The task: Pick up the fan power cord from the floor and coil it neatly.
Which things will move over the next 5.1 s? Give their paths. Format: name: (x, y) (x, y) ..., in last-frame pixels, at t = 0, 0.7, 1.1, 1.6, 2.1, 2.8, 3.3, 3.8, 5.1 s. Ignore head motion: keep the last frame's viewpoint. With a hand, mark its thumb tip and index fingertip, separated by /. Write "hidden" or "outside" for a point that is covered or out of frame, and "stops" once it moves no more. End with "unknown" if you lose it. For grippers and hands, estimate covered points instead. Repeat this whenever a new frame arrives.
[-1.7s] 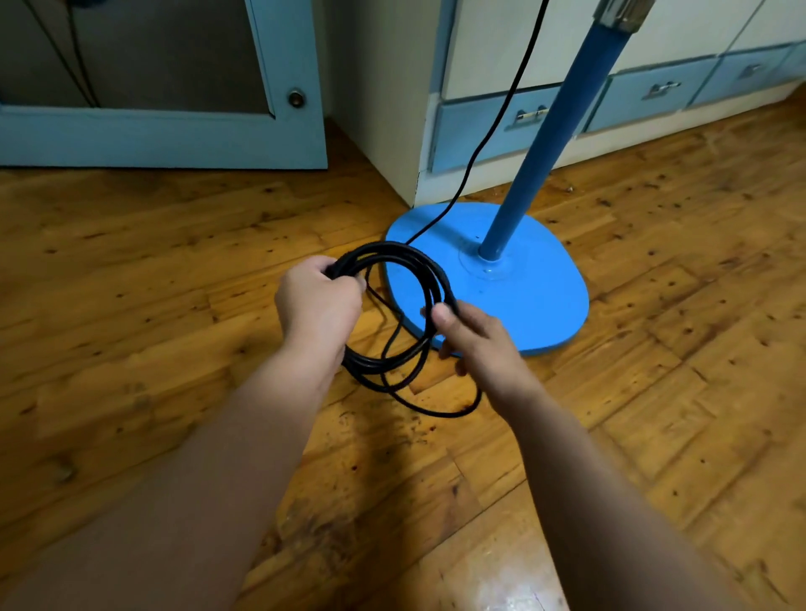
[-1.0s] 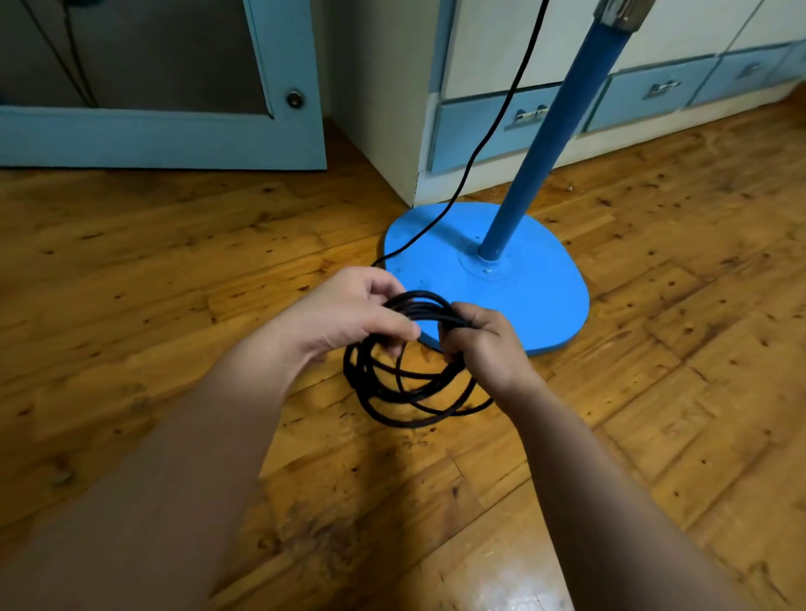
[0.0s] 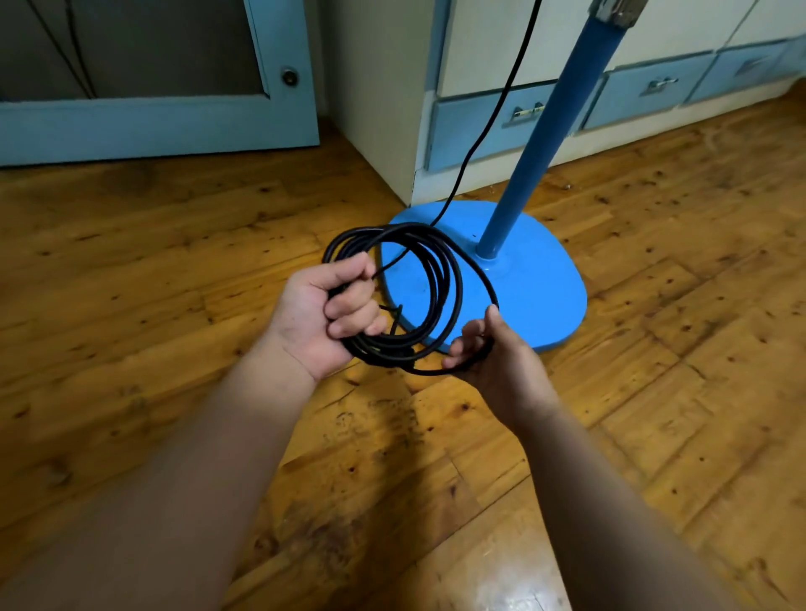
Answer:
black power cord: (401, 295) (377, 276) (404, 283) (425, 310) (408, 404) (419, 345) (416, 329) (412, 359) (417, 304)
left hand: (369, 263)/(367, 277) (357, 259)/(356, 274) (389, 288)/(389, 297) (411, 298)/(361, 258) (406, 336)/(423, 287) (392, 304)/(392, 300) (389, 293)/(383, 284) (401, 310)/(407, 242) (384, 265)/(385, 260)
right hand: (482, 307)/(466, 335) (408, 312)/(388, 343) (410, 312)/(409, 315) (452, 316)/(464, 305) (417, 349)/(407, 332) (435, 329)/(445, 325) (441, 314)/(446, 317) (411, 320)/(425, 325) (443, 279)/(444, 290)

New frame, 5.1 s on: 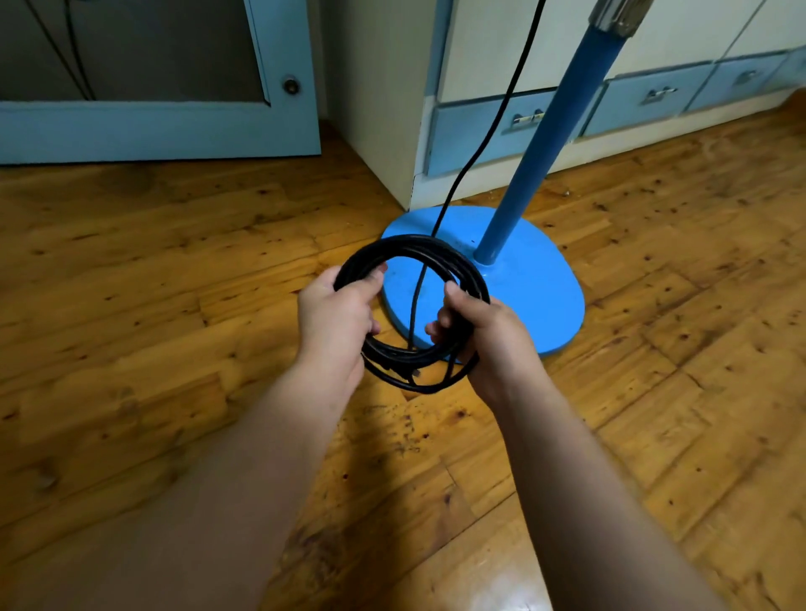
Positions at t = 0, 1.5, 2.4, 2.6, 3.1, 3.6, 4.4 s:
black power cord: (413, 311) (380, 327) (405, 322) (409, 329) (399, 373) (399, 360) (398, 362)
left hand: (380, 272)/(381, 267) (334, 266)/(343, 267) (384, 313)/(377, 300) (409, 323)/(405, 275) (401, 327)/(411, 327) (401, 316)/(406, 324) (406, 332)/(403, 302)
right hand: (439, 287)/(440, 298) (409, 334)/(440, 327) (431, 303)/(438, 316) (432, 307)/(436, 313) (413, 330)/(420, 334) (467, 324)/(464, 319) (412, 347)/(418, 333)

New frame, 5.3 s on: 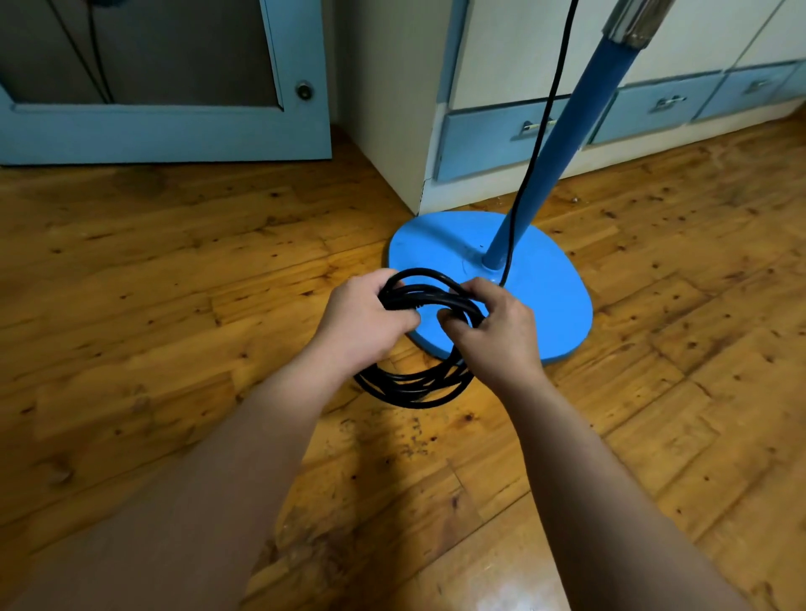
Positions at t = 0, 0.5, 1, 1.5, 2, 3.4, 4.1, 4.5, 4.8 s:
black power cord: (418, 339) (413, 306) (415, 291) (429, 299) (423, 300) (433, 187) (440, 246) (431, 213) (414, 194)
left hand: (410, 319)/(414, 309) (390, 280)/(399, 259) (391, 280)/(387, 266) (430, 261)/(440, 222) (408, 238)/(432, 241) (392, 167)/(403, 147) (417, 176)/(436, 183) (390, 163)/(411, 164) (371, 146)/(394, 132)
right hand: (441, 311)/(443, 295) (436, 289)/(475, 294) (434, 283)/(440, 287) (445, 271)/(454, 268) (433, 259)/(451, 254) (468, 172)/(467, 164) (453, 181)/(456, 174) (434, 195)/(525, 108) (426, 190)/(515, 141)

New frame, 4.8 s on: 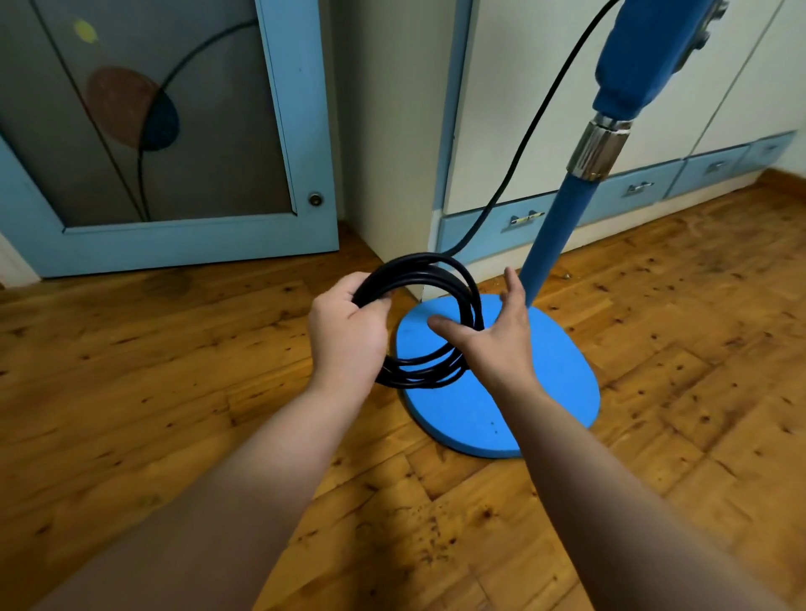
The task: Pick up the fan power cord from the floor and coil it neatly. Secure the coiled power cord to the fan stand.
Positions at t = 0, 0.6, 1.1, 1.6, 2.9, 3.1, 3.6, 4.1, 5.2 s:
black power cord: (421, 320) (435, 327) (452, 340) (471, 335) (487, 199) (500, 196) (529, 163) (539, 164) (554, 93)
left hand: (383, 288)/(402, 283) (403, 296)/(418, 297) (450, 338)/(432, 268) (476, 299)/(468, 271) (502, 178)/(472, 166) (515, 163)/(505, 141) (545, 134)/(529, 125) (581, 87)/(586, 104) (551, 11)/(569, 23)
right hand: (431, 314)/(504, 264) (448, 328)/(457, 322) (494, 315)/(481, 301) (493, 280)/(472, 267) (497, 131)/(495, 135) (498, 128)/(501, 126) (534, 103)/(534, 107) (547, 94)/(545, 93) outside

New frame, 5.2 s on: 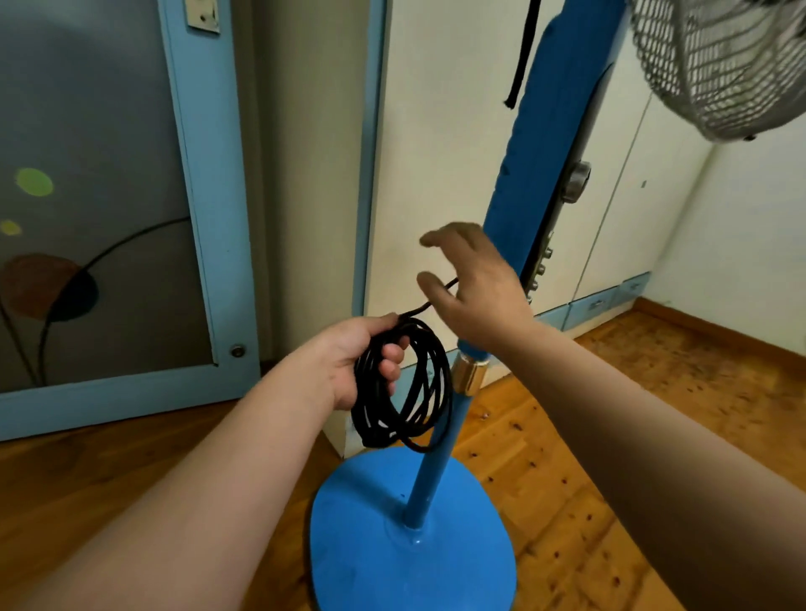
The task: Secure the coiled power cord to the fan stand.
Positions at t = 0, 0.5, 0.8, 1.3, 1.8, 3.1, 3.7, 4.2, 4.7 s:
black power cord: (403, 383) (440, 289) (420, 307) (396, 353) (392, 414) (395, 427) (373, 430) (394, 422) (394, 434)
black tie strap: (524, 50) (524, 50) outside (443, 2) (399, 368) (403, 383) (400, 408) (394, 385) (414, 351)
left hand: (400, 315)/(407, 341) (422, 219)/(435, 222) (418, 235)/(432, 247) (414, 287)/(430, 318) (377, 322)/(418, 371) (396, 375)/(427, 406) (389, 374)/(396, 405) (377, 355)/(383, 340) (400, 350)/(420, 344)
right hand: (423, 267)/(420, 225) (474, 103)/(502, 41) (475, 56)/outside (437, 157)/(436, 149) (421, 355)/(410, 360) (417, 405)/(405, 401) (410, 410)/(407, 422) (421, 379)/(421, 394) (429, 344)/(421, 358)

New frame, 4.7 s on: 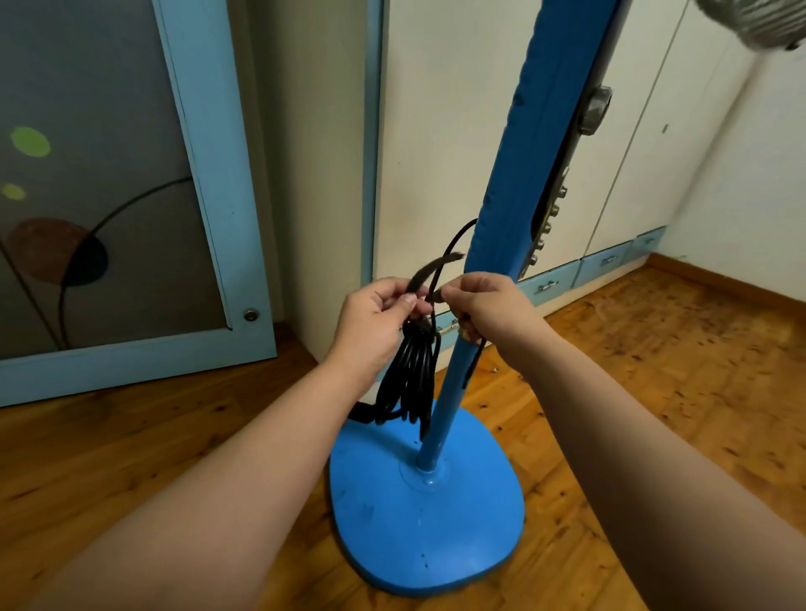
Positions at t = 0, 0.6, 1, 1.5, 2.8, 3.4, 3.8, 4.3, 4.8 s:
black power cord: (408, 375) (421, 382) (417, 376) (415, 386) (424, 383) (423, 375) (433, 381) (425, 379) (422, 373)
black tie strap: (426, 292) (434, 296) (425, 317) (434, 316) (420, 332) (423, 343) (433, 339) (427, 342) (426, 352)
left hand: (412, 295)/(432, 288) (437, 313)/(432, 304) (424, 303)/(425, 295) (423, 309)/(434, 289) (406, 303)/(426, 328) (384, 314)/(383, 350) (387, 294)/(400, 329) (384, 303)/(400, 318) (398, 321)/(407, 348)
right hand: (440, 289)/(433, 302) (427, 293)/(427, 278) (430, 307)/(419, 299) (438, 295)/(435, 304) (438, 315)/(434, 324) (475, 321)/(478, 343) (465, 309)/(464, 319) (470, 321)/(467, 320) (467, 345)/(461, 358)

